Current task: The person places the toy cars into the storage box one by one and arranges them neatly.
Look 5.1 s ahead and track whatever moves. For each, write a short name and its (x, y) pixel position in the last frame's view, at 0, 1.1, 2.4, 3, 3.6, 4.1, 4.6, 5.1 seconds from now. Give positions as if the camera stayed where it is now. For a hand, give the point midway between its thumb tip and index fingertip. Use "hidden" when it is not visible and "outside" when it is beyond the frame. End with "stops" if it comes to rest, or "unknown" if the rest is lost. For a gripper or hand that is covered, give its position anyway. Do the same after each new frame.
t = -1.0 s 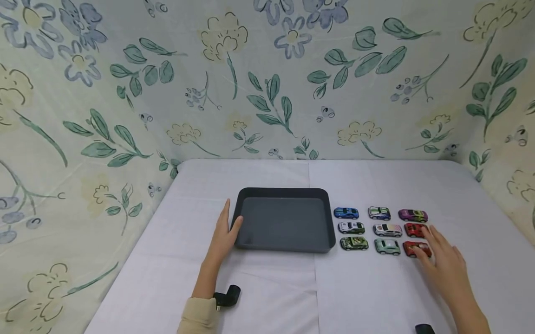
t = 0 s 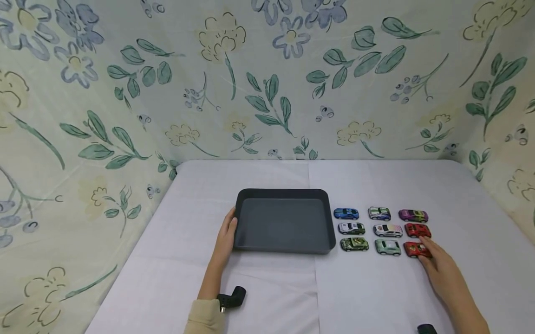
red toy car with white and yellow markings: (418, 250) (420, 247) (386, 245) (353, 241) (321, 230) (296, 229) (273, 228) (265, 235)
right hand: (428, 244) (430, 246) (394, 245) (358, 241) (326, 231) (298, 230) (276, 229) (267, 234)

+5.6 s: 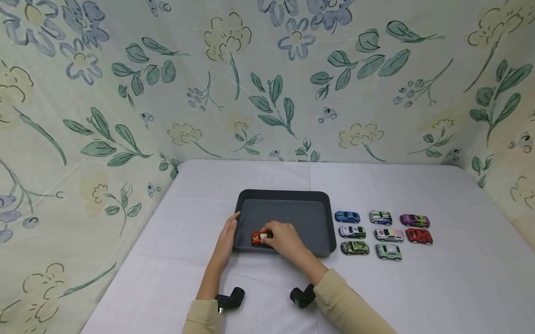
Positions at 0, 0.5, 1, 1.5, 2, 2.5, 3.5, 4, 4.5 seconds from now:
right hand: (264, 238) (263, 239) (267, 237) (275, 233) (289, 232) (309, 236) (364, 241) (393, 239) (423, 237)

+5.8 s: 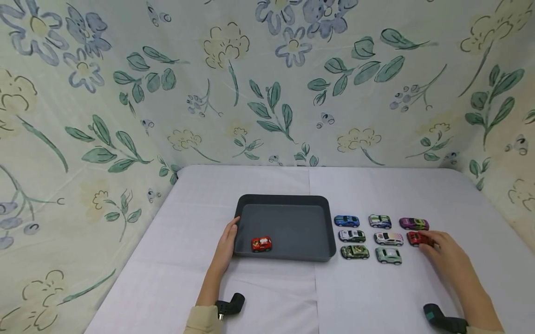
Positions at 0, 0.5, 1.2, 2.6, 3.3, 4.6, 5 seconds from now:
red toy car with dark windows: (420, 238) (420, 238) (424, 237) (381, 224) (354, 227) (295, 229) (291, 227)
right hand: (425, 239) (427, 237) (429, 237) (389, 226) (359, 225) (299, 229) (294, 227)

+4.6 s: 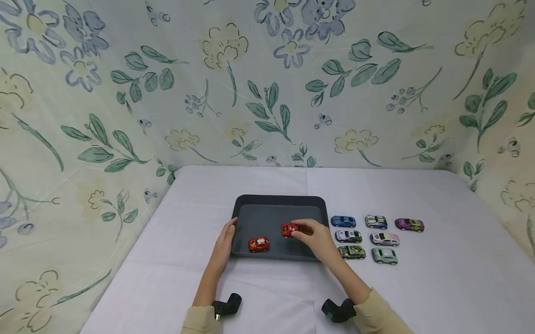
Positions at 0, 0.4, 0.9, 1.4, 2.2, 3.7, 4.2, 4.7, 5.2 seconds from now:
red toy car with dark windows: (293, 229) (289, 228) (283, 225) (265, 225) (260, 228) stops
right hand: (297, 230) (291, 227) (285, 225) (267, 224) (262, 226) (285, 222) (309, 223) (345, 225) (373, 229)

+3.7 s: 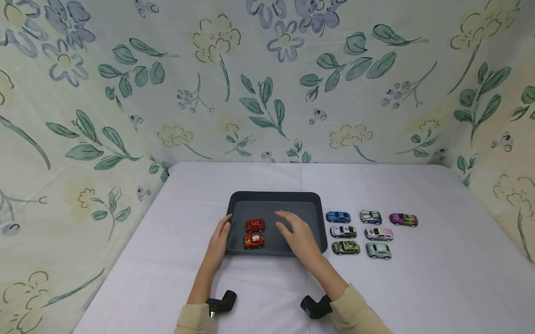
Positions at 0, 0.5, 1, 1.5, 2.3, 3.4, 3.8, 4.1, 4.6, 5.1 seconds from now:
purple and green toy car: (404, 219) (404, 219) (404, 219) (404, 219) (404, 219) (404, 219) (403, 221) (404, 223) (396, 219) (382, 202)
right hand: (280, 219) (304, 220) (340, 221) (368, 225) (404, 226) (415, 218) (414, 219) (414, 220) (407, 217) (394, 206)

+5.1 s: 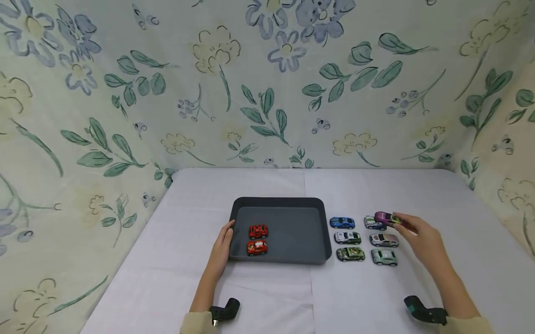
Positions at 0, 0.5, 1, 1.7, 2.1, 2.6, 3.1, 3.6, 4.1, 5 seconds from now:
purple and green toy car: (389, 219) (368, 220) (347, 227) (324, 244) (301, 239) (282, 231) (270, 228) (262, 234) stops
right hand: (401, 220) (379, 222) (359, 229) (332, 240) (310, 236) (290, 228) (277, 225) (269, 232) (266, 233) (275, 234)

